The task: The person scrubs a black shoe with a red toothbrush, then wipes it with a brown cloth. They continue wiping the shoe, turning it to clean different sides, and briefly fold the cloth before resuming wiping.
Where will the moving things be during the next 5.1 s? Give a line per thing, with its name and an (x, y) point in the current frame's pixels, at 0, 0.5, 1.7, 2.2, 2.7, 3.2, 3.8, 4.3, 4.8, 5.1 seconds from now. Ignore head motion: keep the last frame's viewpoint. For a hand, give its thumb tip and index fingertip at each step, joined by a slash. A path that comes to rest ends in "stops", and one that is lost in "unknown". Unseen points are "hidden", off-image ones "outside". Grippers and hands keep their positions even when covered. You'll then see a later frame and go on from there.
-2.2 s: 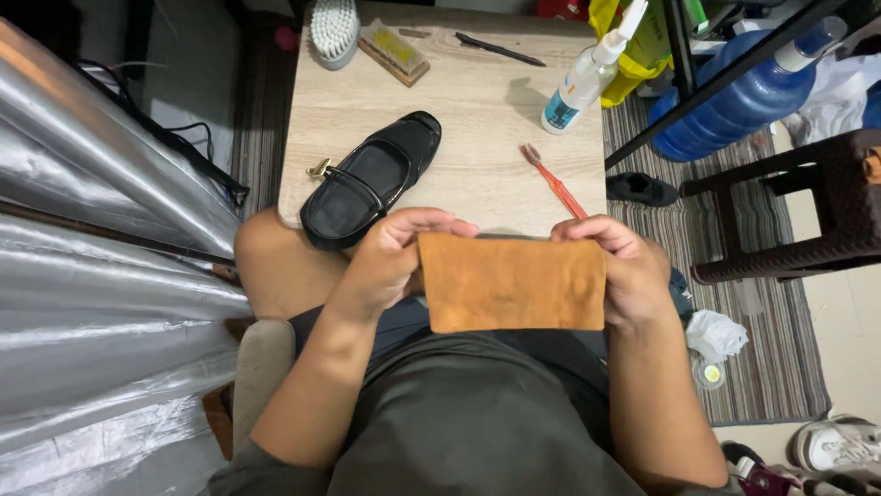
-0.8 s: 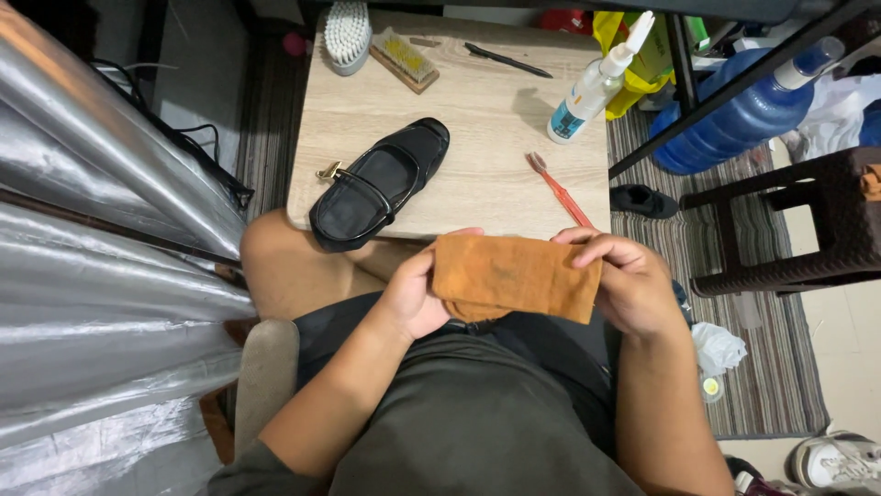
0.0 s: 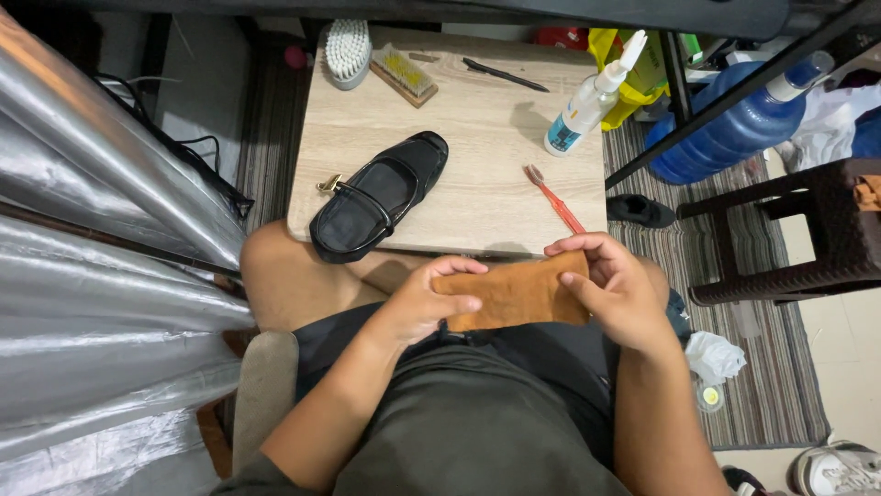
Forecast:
brown cloth: (515, 293) (526, 322) (533, 333) (505, 312) (493, 277) (508, 284) (518, 266) (510, 272) (498, 245) (468, 224)
black shoe with strap: (380, 196) (380, 196) (380, 196) (380, 196) (380, 196) (380, 196) (380, 196) (386, 188) (432, 210) (422, 224)
left hand: (482, 311)/(481, 270) (522, 341)/(529, 308) (520, 361)/(507, 333) (499, 295)/(478, 298) (483, 270)/(482, 250) (498, 287)/(483, 255) (410, 213)/(402, 199) (399, 232)/(392, 229) (415, 238)/(423, 222) (415, 245)/(427, 219)
right hand: (560, 279)/(562, 242) (539, 303)/(516, 278) (518, 275)/(509, 268) (515, 266)/(494, 262) (505, 285)/(501, 256) (522, 281)/(520, 255) (519, 270)/(517, 231) (513, 280)/(510, 237) (504, 269)/(494, 218) (477, 231)/(466, 198)

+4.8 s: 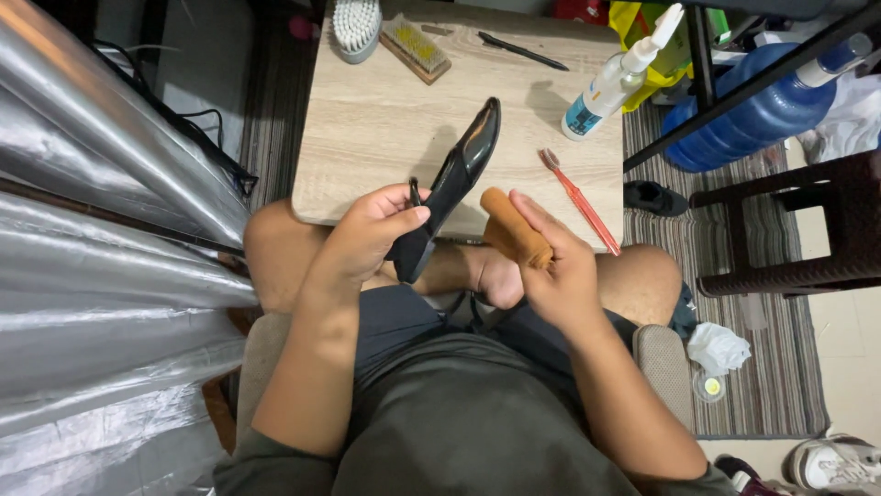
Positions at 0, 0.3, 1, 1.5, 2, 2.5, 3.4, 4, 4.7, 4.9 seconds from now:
brown cloth: (515, 227) (485, 204) (474, 217) (442, 247) (458, 199) (458, 240) (475, 246) (458, 230) (461, 189) (439, 235)
black shoe with strap: (447, 189) (436, 203) (436, 200) (437, 200) (440, 204) (446, 204) (448, 203) (445, 202) (439, 197) (429, 185)
left hand: (428, 217)/(437, 201) (429, 224)/(442, 198) (426, 207)/(436, 187) (424, 199)/(436, 178) (440, 205)/(451, 181) (428, 184)/(450, 163) (426, 187)/(446, 168) (427, 181)/(454, 157) (429, 195)/(451, 168) (398, 183)/(426, 156)
right hand: (520, 252)/(512, 199) (493, 212)/(485, 176) (486, 227)/(467, 192) (448, 263)/(429, 225) (476, 216)/(453, 176) (468, 261)/(443, 228) (479, 247)/(458, 232) (467, 261)/(445, 214) (481, 213)/(460, 166) (453, 257)/(431, 216)

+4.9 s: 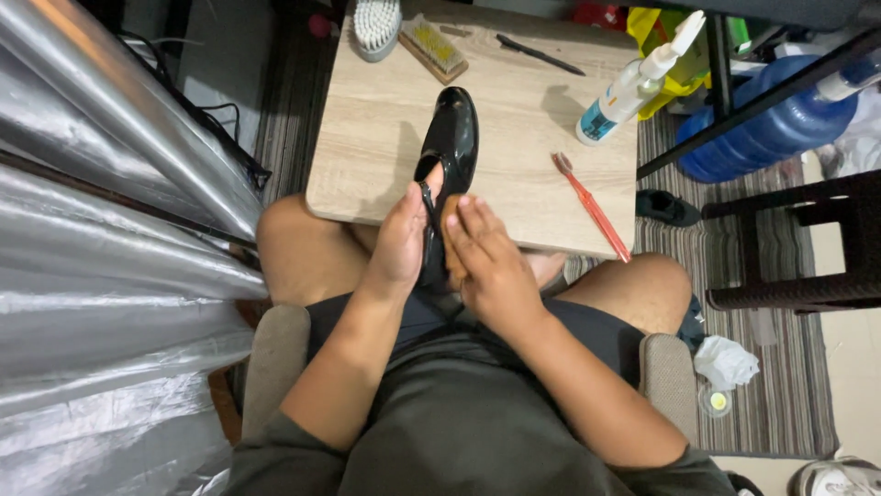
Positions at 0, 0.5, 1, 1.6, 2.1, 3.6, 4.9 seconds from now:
brown cloth: (453, 237) (483, 209) (472, 261) (466, 275) (462, 253) (472, 247) (484, 227)
black shoe with strap: (445, 186) (463, 197) (441, 183) (448, 188) (457, 188) (466, 195) (465, 197)
left hand: (413, 183)/(442, 157) (436, 195)/(490, 163) (383, 184)/(445, 152) (380, 192)/(450, 157) (379, 195)/(453, 155) (379, 193)/(476, 159) (376, 195)/(483, 165)
right hand: (466, 259)/(446, 217) (493, 223)/(482, 183) (478, 271)/(457, 244) (467, 281)/(444, 258) (466, 261)/(444, 231) (472, 255)/(459, 231) (479, 238)/(472, 203)

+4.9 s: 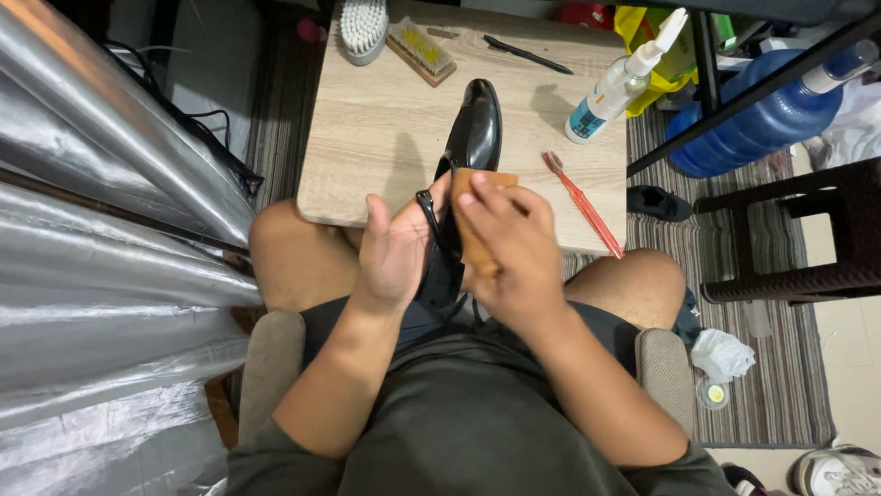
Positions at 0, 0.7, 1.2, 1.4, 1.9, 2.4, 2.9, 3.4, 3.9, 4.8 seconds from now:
brown cloth: (474, 218) (513, 235) (456, 274) (492, 262) (451, 265) (514, 251) (486, 194) stops
black shoe with strap: (456, 190) (455, 193) (445, 197) (454, 197) (446, 188) (430, 180) (422, 179) (454, 204) (466, 216) (442, 203)
left hand: (366, 189)/(473, 158) (351, 182)/(466, 154) (343, 180)/(453, 152) (351, 182)/(455, 159) (341, 176)/(444, 151) (345, 158)/(433, 133) (338, 174)/(420, 148) (439, 208)/(456, 167) (449, 227)/(466, 177) (430, 212)/(441, 170)
right hand: (470, 230)/(462, 195) (513, 238)/(501, 206) (448, 284)/(436, 262) (485, 272)/(473, 245) (450, 274)/(434, 254) (530, 234)/(529, 205) (496, 207)/(519, 179) (462, 239)/(491, 179) (493, 204)/(501, 196) (552, 177)/(536, 191)

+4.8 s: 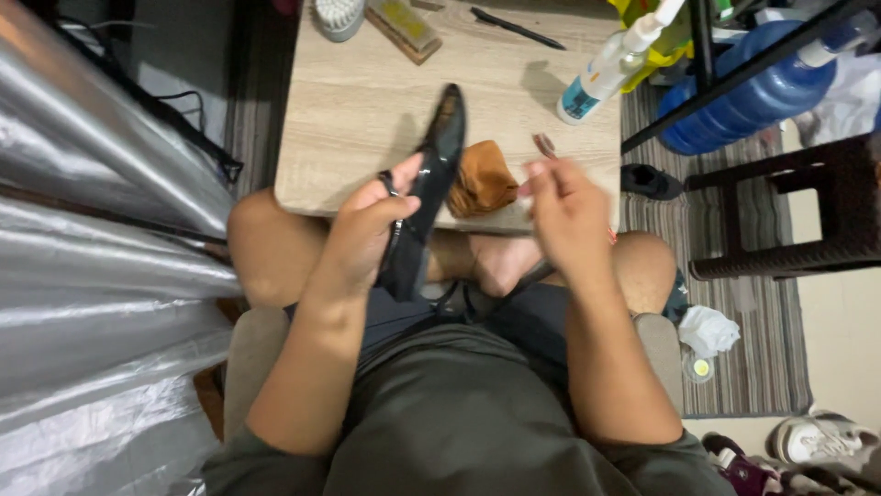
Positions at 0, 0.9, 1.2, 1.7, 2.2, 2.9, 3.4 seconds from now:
black shoe with strap: (424, 193) (400, 183) (408, 193) (413, 200) (417, 199) (399, 192) (406, 190)
white spray bottle with blue label: (610, 69) (494, 278) (468, 294) (488, 276) (502, 273) (613, 91) (623, 89)
left hand: (411, 204)/(421, 158) (359, 173)/(400, 141) (361, 181)/(410, 148) (363, 187)/(419, 153) (363, 185)/(424, 152) (345, 180)/(405, 146) (359, 180)/(409, 145)
right hand: (538, 164)/(521, 178) (475, 268)/(461, 234) (443, 266)/(430, 239) (458, 256)/(445, 226) (470, 249)/(457, 228) (622, 66)/(664, 27) (566, 204)/(581, 195)

